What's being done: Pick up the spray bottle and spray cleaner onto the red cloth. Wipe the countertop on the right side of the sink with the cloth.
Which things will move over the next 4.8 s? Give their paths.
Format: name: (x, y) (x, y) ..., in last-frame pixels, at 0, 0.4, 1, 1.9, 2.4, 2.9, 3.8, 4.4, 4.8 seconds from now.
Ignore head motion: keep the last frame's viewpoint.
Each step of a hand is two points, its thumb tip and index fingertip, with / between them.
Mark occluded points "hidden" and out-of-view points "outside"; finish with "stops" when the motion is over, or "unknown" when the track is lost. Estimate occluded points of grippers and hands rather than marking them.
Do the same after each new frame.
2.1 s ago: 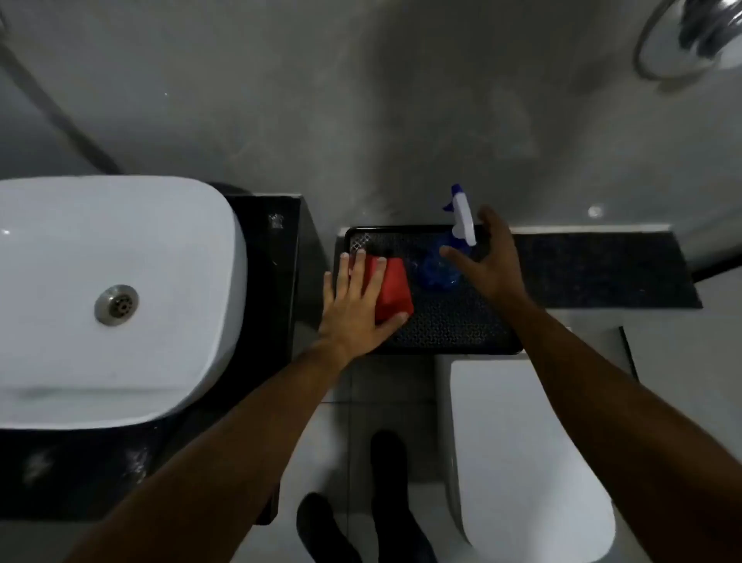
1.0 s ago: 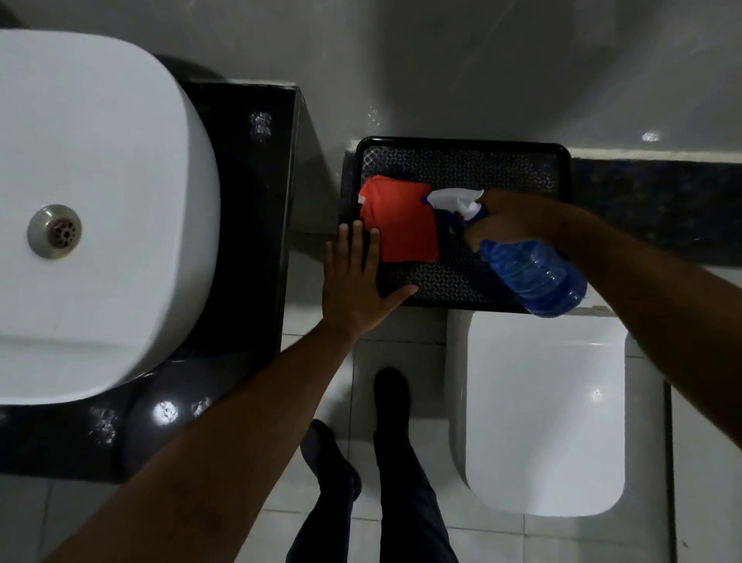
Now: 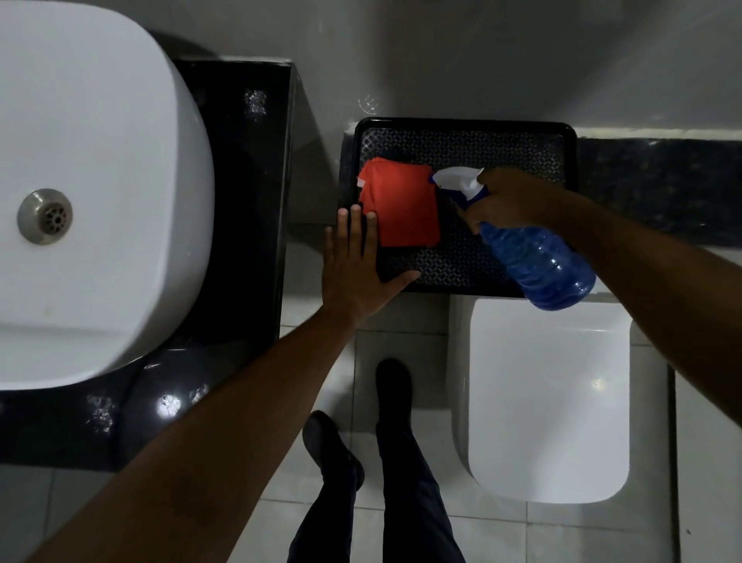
blue spray bottle: (519, 247) (537, 256) (509, 159) (522, 151) stops
red cloth: (400, 203) (400, 203) (400, 203) (400, 201) (296, 36) (243, 76) (260, 228) (219, 473) (233, 324)
left hand: (414, 273)/(367, 215) (415, 273)/(366, 214) (417, 272)/(386, 211) (412, 260)/(382, 201) (237, 135)/(166, 38) (225, 146)/(144, 65) (146, 229)/(122, 155) (89, 300)/(70, 229) (114, 306)/(103, 221)
right hand: (470, 231)/(470, 216) (487, 242)/(484, 229) (512, 119)/(538, 75) (419, 198)/(438, 180) (300, 63)/(304, 23) (250, 130)/(206, 93) (248, 276)/(227, 243) (214, 520)/(173, 498) (223, 362)/(213, 317)

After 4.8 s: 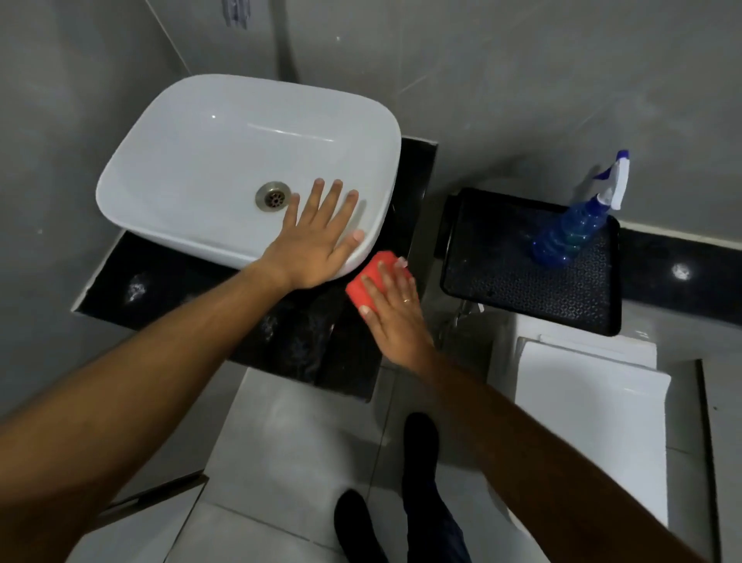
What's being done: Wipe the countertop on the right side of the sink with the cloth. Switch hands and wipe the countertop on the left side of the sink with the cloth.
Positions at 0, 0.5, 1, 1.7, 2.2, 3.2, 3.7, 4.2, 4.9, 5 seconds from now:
red cloth: (378, 282) (422, 153) (400, 230) (354, 342) (347, 341) (302, 311) (235, 298) (164, 273) (140, 251) (136, 266)
left hand: (356, 232)/(351, 193) (367, 232)/(361, 192) (368, 235)/(362, 195) (360, 229)/(354, 187) (390, 340)/(350, 313) (315, 328)/(315, 293) (245, 312)/(249, 279) (171, 284)/(172, 254) (147, 260)/(146, 231) (142, 276)/(140, 246)
right hand: (367, 305)/(368, 274) (411, 166)/(421, 148) (383, 256)/(386, 226) (326, 366)/(330, 329) (353, 206)/(351, 187) (228, 238)/(228, 212) (180, 240)/(182, 215) (178, 235)/(181, 209) (172, 233)/(180, 208) (172, 233)/(180, 208)

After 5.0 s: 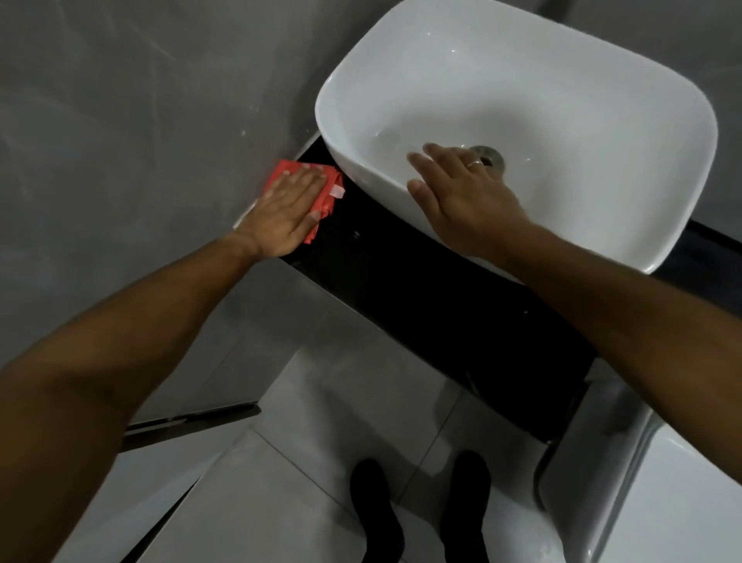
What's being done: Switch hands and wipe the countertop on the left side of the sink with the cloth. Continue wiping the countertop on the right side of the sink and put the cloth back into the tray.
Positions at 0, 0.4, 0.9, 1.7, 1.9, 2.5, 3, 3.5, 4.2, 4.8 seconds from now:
red cloth: (304, 197) (425, 279) (526, 359) (281, 216) (275, 222) (312, 260) (438, 344) (522, 411) (535, 423) (645, 217)
left hand: (317, 212)/(319, 178) (452, 304)/(454, 263) (531, 395)/(553, 355) (291, 229)/(279, 201) (279, 235)/(272, 206) (339, 277)/(296, 262) (471, 369)/(430, 337) (477, 419)/(500, 382) (647, 266)/(643, 205) (629, 264)/(647, 217)
right hand: (414, 181)/(416, 151) (414, 183)/(415, 149) (419, 186)/(422, 153) (414, 184)/(415, 152) (416, 186)/(420, 151) (416, 184)/(420, 152) (531, 219)/(524, 185) (533, 408)/(543, 370) (530, 408)/(558, 371) (656, 205)/(690, 194)

